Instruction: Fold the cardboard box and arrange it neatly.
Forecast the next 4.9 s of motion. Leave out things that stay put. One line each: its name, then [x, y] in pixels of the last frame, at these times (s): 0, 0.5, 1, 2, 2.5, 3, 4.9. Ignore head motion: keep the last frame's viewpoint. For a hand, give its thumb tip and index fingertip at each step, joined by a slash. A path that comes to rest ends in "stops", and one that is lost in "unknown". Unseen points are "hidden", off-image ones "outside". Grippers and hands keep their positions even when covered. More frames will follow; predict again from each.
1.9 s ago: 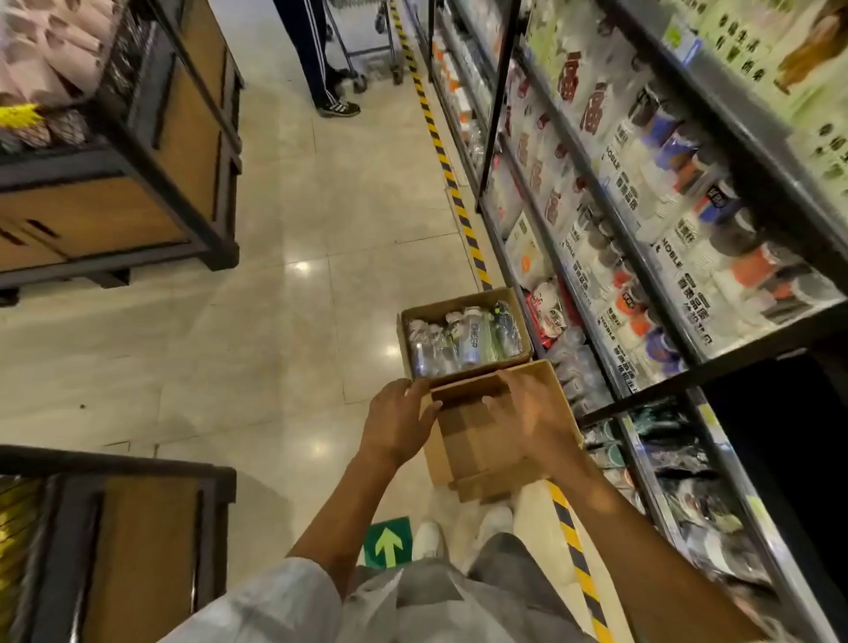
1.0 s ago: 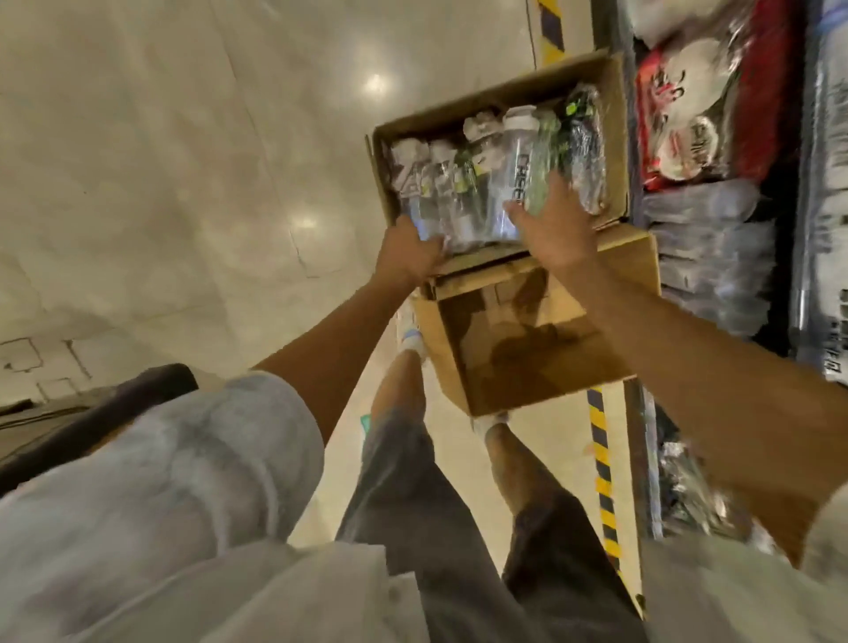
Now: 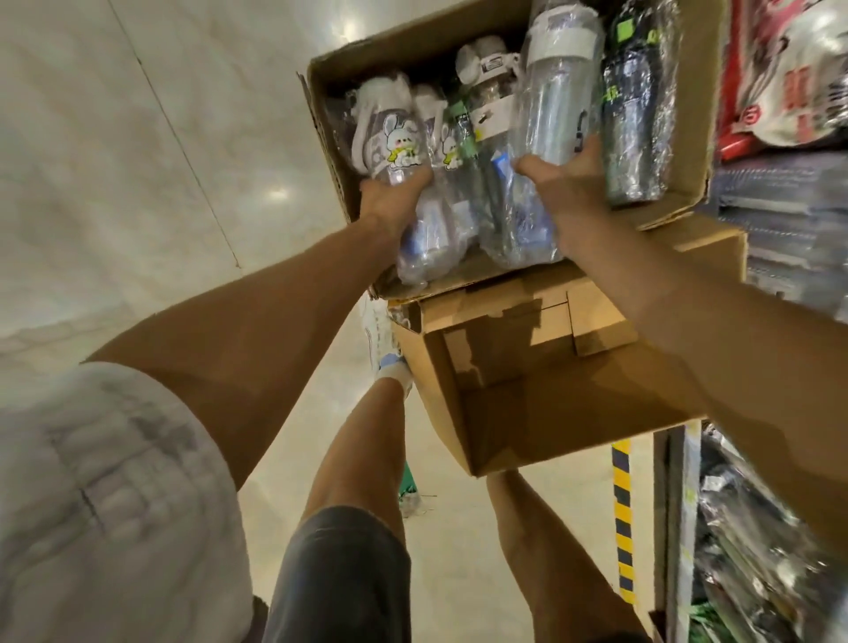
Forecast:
clear bottle with rabbit print: [401, 175] [527, 305] hidden hidden hidden hidden hidden
tall frosted bottle with white lid: [550, 133] outside hidden hidden hidden hidden hidden
left hand: [441, 170]/[393, 185] [639, 403]/[593, 333] unknown
right hand: [511, 157]/[568, 141] outside unknown

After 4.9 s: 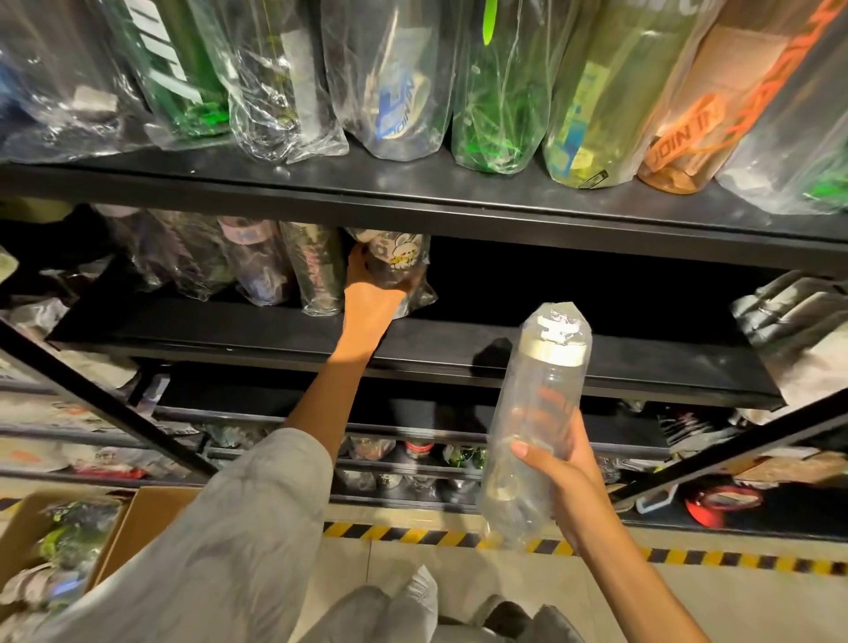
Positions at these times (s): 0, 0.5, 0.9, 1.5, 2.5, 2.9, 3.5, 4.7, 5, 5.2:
tall frosted bottle with white lid: [537, 422] [476, 319] [453, 286] [451, 279] stops
left hand: [406, 289]/[380, 297] [381, 356]/[350, 341] [379, 374]/[351, 335] [376, 374]/[351, 336] [264, 597]/[251, 578] outside outside outside [41, 614]/[45, 642] [53, 604]/outside
right hand: [507, 451]/[536, 393] [444, 341]/[492, 288] [434, 295]/[452, 294] [437, 276]/[472, 252] [348, 519]/[353, 465] outside outside [9, 611]/[31, 585] [39, 608]/[60, 574] [36, 611]/[66, 566]

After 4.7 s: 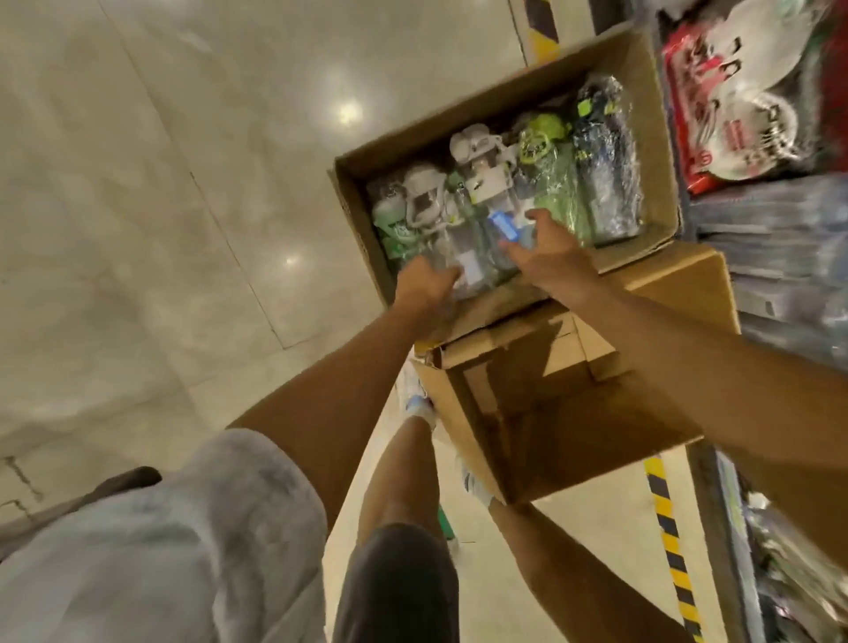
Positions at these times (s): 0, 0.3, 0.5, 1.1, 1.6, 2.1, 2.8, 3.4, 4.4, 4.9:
clear bottle with rabbit print: [444, 225] [444, 225] [445, 221] [450, 237] [817, 576] hidden hidden hidden hidden hidden
clear bottle with white lid and label band: [493, 192] [493, 192] [488, 186] [532, 204] outside hidden hidden hidden hidden hidden
left hand: [458, 270]/[435, 274] [474, 232]/[438, 248] [479, 221]/[415, 238] [482, 249]/[438, 244] outside/[710, 474] unknown
right hand: [502, 240]/[527, 216] [479, 223]/[513, 194] [466, 210]/[515, 182] [503, 223]/[538, 207] outside unknown

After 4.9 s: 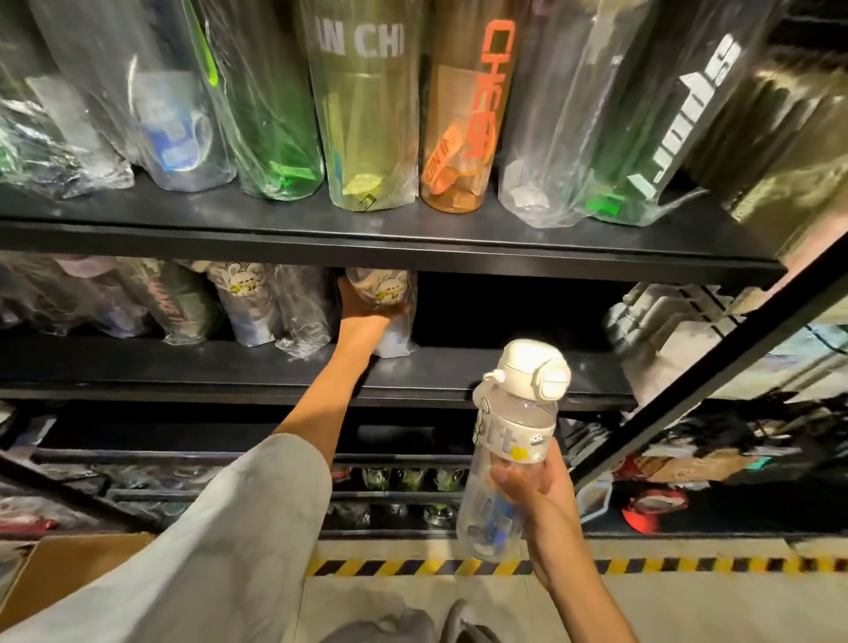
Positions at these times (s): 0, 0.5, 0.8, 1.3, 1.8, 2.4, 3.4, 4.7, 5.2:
clear bottle with white lid and label band: [510, 449] [524, 445] [519, 448] [489, 426] [445, 347] [439, 305] [430, 293] hidden hidden
left hand: [404, 308]/[391, 319] [404, 289]/[381, 275] [404, 280]/[380, 264] [397, 320]/[373, 329] [374, 394]/[355, 359] [352, 404]/[353, 370] [350, 400]/[352, 364] outside outside
right hand: [488, 475]/[508, 423] [505, 473]/[522, 424] [501, 478]/[518, 430] [472, 454]/[495, 407] [420, 370]/[453, 332] [424, 326]/[440, 330] [424, 338]/[449, 343] outside outside

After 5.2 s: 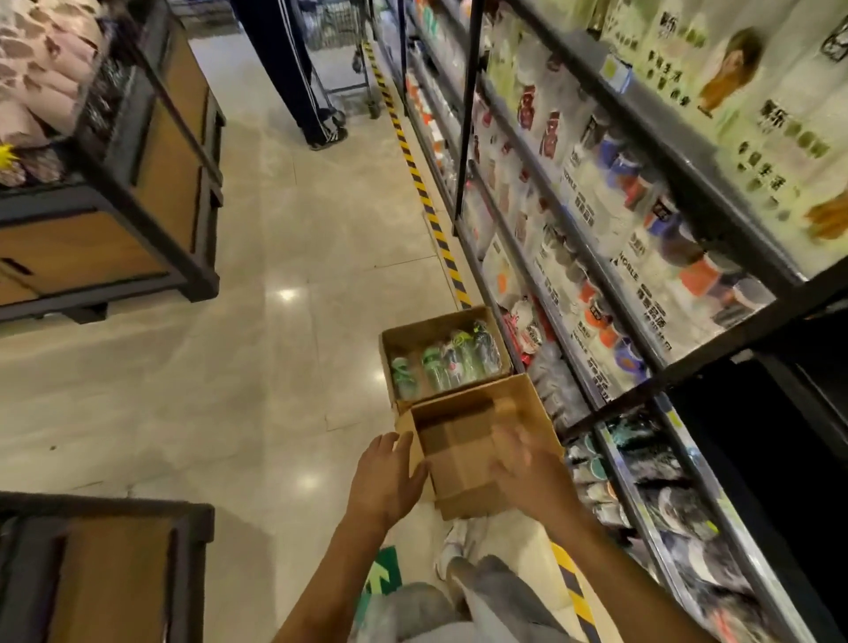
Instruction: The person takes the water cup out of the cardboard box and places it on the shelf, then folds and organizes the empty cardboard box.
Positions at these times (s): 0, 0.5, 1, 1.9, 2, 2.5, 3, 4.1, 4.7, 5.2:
clear bottle with mint green lid and band: [436, 369] [436, 369] [436, 369] [429, 370] [429, 369] [435, 354] [443, 319] outside outside hidden
lime green bottle: [468, 355] [468, 355] [468, 355] [461, 355] [460, 356] [465, 343] [499, 319] outside hidden hidden
left hand: [430, 453]/[411, 429] [425, 352]/[413, 351] [425, 363]/[418, 366] [438, 369]/[424, 375] [440, 365]/[421, 372] [442, 349]/[432, 357] [449, 318]/[447, 319] outside unknown
right hand: [485, 457]/[493, 429] [453, 320]/[471, 329] [450, 344]/[469, 340] [451, 362]/[471, 349] [449, 361]/[469, 349] [452, 344]/[473, 341] [484, 318]/[505, 314] outside unknown

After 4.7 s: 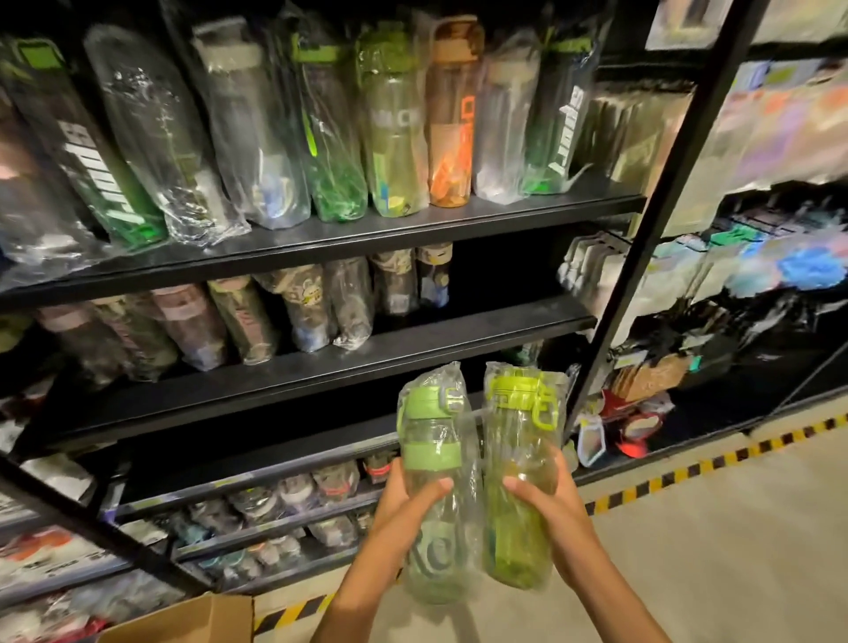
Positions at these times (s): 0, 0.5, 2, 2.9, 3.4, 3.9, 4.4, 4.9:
clear bottle with mint green lid and band: [435, 485] [490, 374] [487, 273] [481, 268] stops
lime green bottle: [522, 475] [557, 347] [622, 306] [604, 308] [564, 270] [537, 259] [529, 259] [529, 258]
left hand: [454, 480]/[429, 446] [504, 374]/[489, 359] [505, 255]/[482, 253] [480, 257]/[460, 248] [487, 341]/[465, 326] [484, 349]/[461, 331] stops
right hand: [501, 487]/[529, 436] [547, 362]/[568, 334] [610, 328]/[609, 310] [589, 336]/[589, 310] [546, 291]/[550, 272] [513, 266]/[521, 270] [505, 261]/[524, 238] [512, 278]/[530, 260]

